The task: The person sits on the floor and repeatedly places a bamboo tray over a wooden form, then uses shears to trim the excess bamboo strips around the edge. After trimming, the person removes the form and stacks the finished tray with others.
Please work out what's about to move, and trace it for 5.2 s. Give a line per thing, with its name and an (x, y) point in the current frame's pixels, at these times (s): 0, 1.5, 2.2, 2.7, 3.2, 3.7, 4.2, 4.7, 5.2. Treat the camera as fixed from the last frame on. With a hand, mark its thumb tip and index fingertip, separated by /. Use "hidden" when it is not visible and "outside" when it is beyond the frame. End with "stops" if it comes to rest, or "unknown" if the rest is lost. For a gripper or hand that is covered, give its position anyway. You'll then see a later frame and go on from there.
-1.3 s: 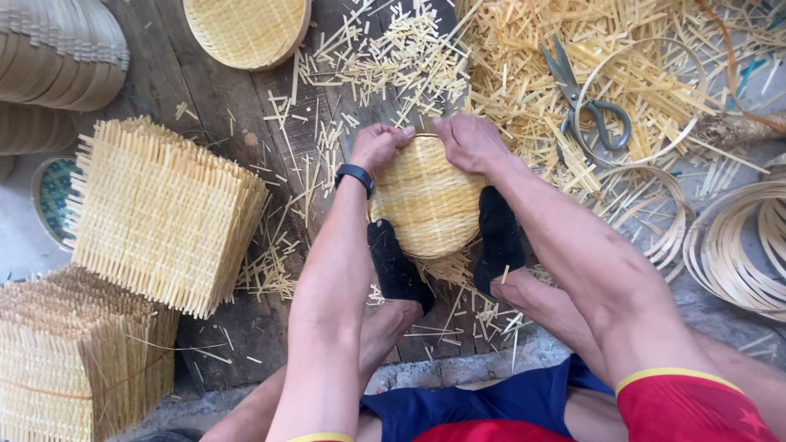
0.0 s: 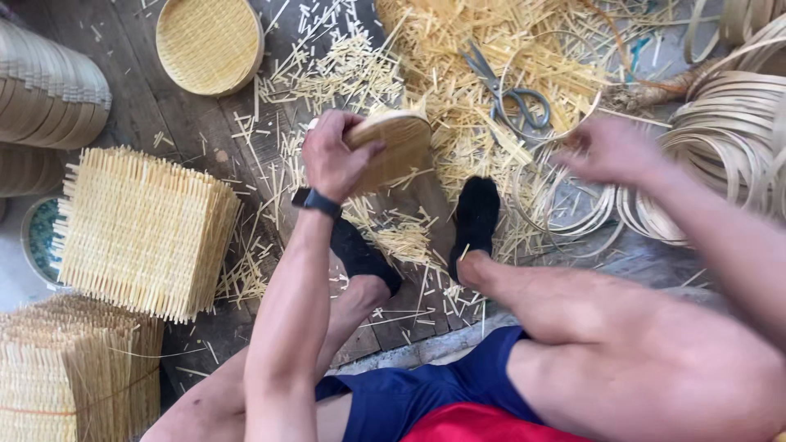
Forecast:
round woven bamboo tray: (388, 150) (390, 148) (390, 142) (389, 147) (386, 151) (383, 148) (394, 143) (400, 148) (406, 153)
round wooden form with handle: hidden (390, 145) (390, 142) (391, 149) (388, 152) (384, 149) (393, 143) (403, 150) (408, 154)
large metal shears: (505, 95) (505, 95) (505, 95) (500, 118) (473, 162) (480, 144) (464, 134) (454, 128) (446, 129)
thin bamboo hoop: (550, 90) (567, 61) (634, 30) hidden hidden hidden hidden hidden hidden
left hand: (377, 144)/(360, 128) (414, 157)/(352, 129) (412, 153)/(360, 112) (410, 168)/(372, 113) (410, 178)/(370, 122) (416, 168)/(361, 124) (422, 164)/(389, 118) (417, 179)/(410, 122) (409, 190)/(424, 137)
right hand: (554, 161)/(573, 142) (563, 91)/(569, 93) (618, 65)/(615, 65) (507, 146)/(510, 138) (445, 170)/(454, 177) (470, 154)/(494, 152) (471, 135)/(487, 127) (476, 128)/(493, 115) (469, 126)/(485, 116)

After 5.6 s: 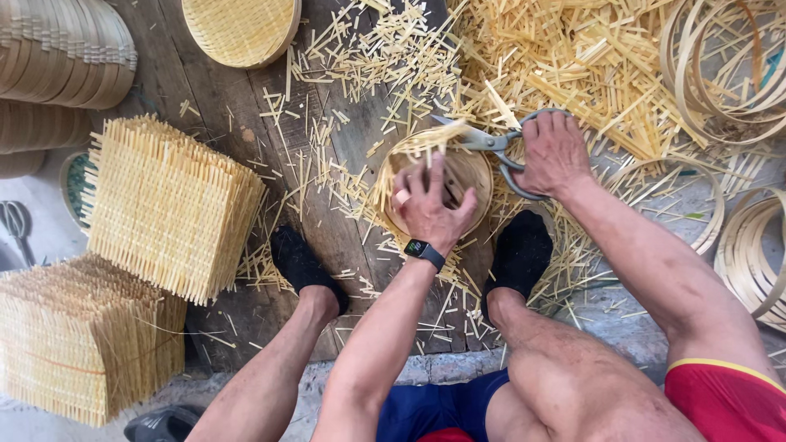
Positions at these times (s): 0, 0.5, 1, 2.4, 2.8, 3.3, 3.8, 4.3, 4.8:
round woven bamboo tray: (436, 185) (431, 189) (429, 190) (421, 196) (425, 196) (425, 196) (427, 200) (430, 199) (438, 204)
round wooden form with handle: (440, 187) (436, 189) (433, 191) (423, 197) (428, 194) (428, 196) (431, 203) (434, 203) (435, 208)
large metal shears: (499, 144) (499, 145) (504, 147) (500, 153) (498, 145) (494, 145) (493, 145) (577, 137) (600, 65)
left hand: (472, 192)/(436, 152) (462, 210)/(450, 159) (456, 220)/(455, 168) (444, 222)/(393, 164) (431, 228)/(419, 157) (461, 216)/(438, 163) (449, 231)/(456, 180) (446, 235)/(462, 190) (454, 220)/(454, 192)
right hand: (515, 163)/(541, 134) (525, 165)/(542, 139) (515, 166)/(542, 136) (517, 157)/(540, 143) (521, 149)/(540, 142) (515, 152)/(533, 136) (515, 160)/(537, 133) (569, 162)/(597, 166) (592, 93)/(634, 79)

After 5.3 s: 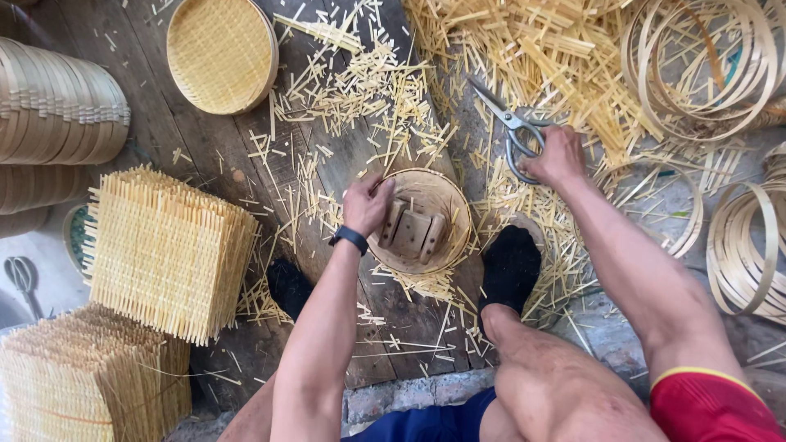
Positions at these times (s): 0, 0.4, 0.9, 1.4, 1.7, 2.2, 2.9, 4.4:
round woven bamboo tray: (416, 221) (426, 227) (421, 228) (416, 218) (411, 216) (390, 206) (386, 205) (377, 213)
left hand: (391, 182)/(380, 174) (419, 178)/(413, 172) (371, 225)/(367, 223) (361, 232)/(370, 232) (395, 256)/(397, 254) (364, 251)/(352, 227) (349, 204)/(364, 194) (373, 202)/(348, 185)
right hand: (523, 161)/(541, 139) (459, 202)/(466, 198) (467, 225)/(470, 221) (468, 223)/(459, 223) (455, 225)/(455, 226) (427, 268)/(459, 178) (420, 263)/(439, 189) (466, 237)/(459, 232)

